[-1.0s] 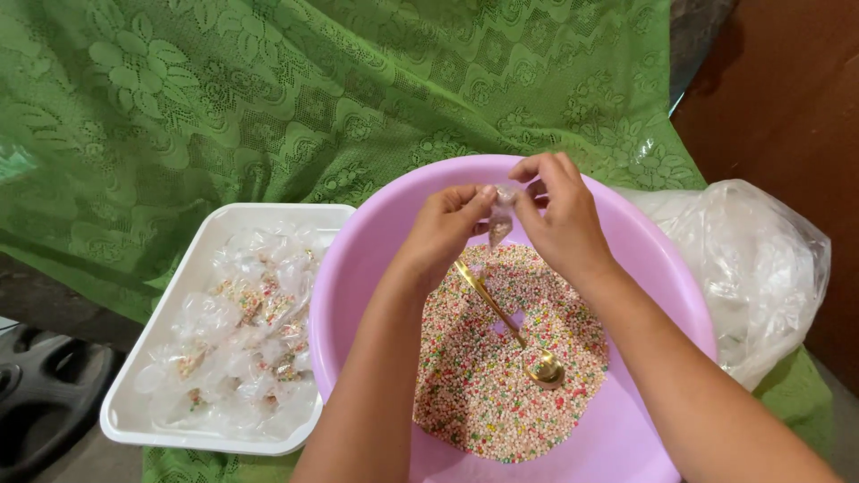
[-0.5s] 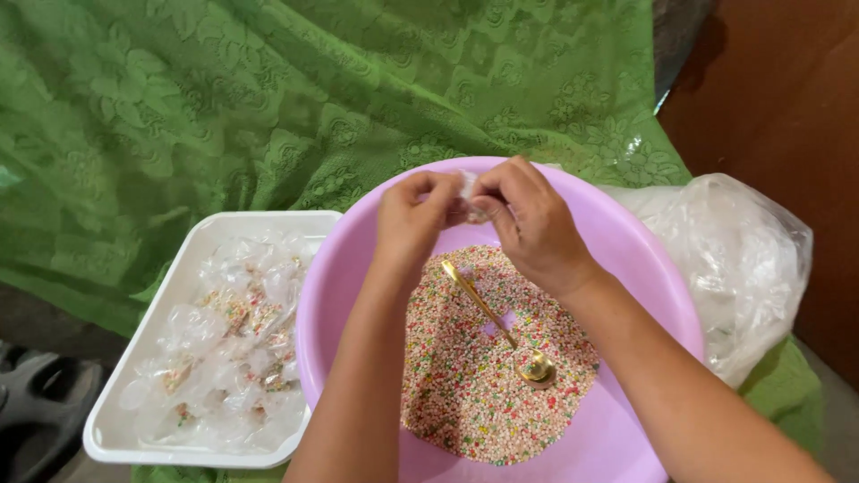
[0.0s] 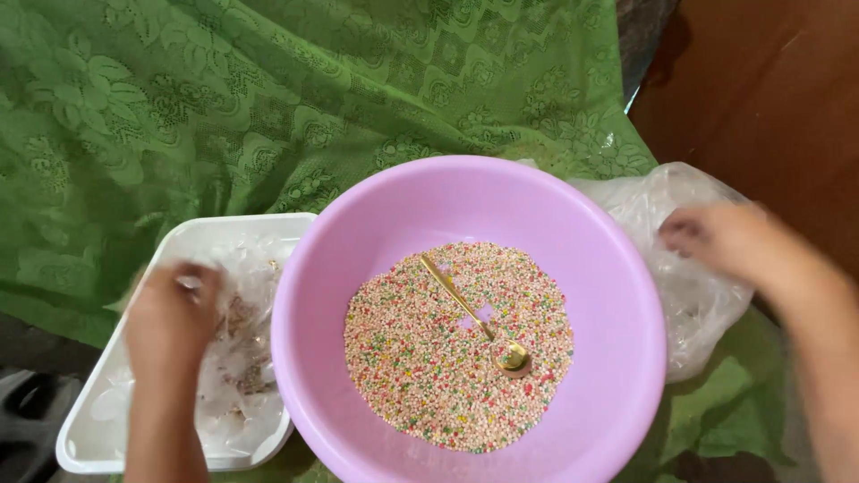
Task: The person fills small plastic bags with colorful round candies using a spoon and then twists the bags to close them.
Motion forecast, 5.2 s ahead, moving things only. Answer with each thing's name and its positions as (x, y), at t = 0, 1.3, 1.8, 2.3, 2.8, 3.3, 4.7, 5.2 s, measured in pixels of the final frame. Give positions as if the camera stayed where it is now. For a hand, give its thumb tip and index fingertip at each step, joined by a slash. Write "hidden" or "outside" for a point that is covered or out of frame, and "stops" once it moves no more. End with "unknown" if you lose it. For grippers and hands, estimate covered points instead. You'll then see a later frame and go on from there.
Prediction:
narrow clear plastic bag: hidden (424, 192) (416, 219) (429, 225) (417, 217) (409, 235) (404, 253) (405, 261)
long gold spoon: (474, 314) (474, 314) (474, 314) (474, 314) (474, 314) (474, 314) (477, 217) (525, 164)
left hand: (215, 269)/(208, 281) (406, 161)/(422, 161) (393, 155)/(377, 138) (467, 202)/(450, 178) (436, 187)/(432, 213) (437, 193)/(435, 191) (394, 171)/(406, 206) (410, 183)/(414, 214)
right hand: (664, 240)/(666, 238) (462, 214)/(460, 208) (463, 275)/(459, 269) (474, 167)/(474, 146) (480, 168)/(482, 177) (464, 181)/(462, 195) (498, 182)/(489, 194) (560, 133)/(553, 143)

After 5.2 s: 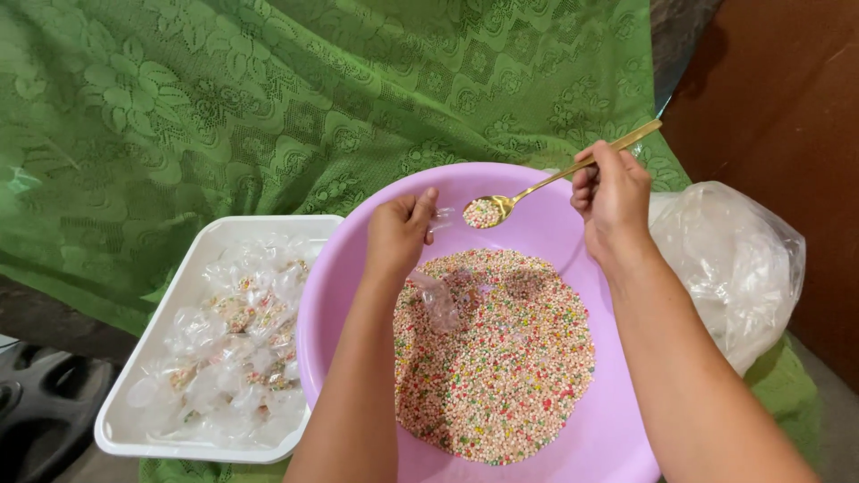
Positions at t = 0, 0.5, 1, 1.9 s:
narrow clear plastic bag: (427, 268) (429, 264) (431, 262) (446, 265)
long gold spoon: (553, 178) (574, 163) (581, 160) (564, 152)
left hand: (435, 192)/(437, 222) (457, 199)/(451, 207) (453, 194)/(455, 211) (477, 232)/(471, 207)
right hand: (588, 147)/(581, 157) (616, 135)/(603, 145) (622, 133)/(610, 144) (607, 120)/(581, 134)

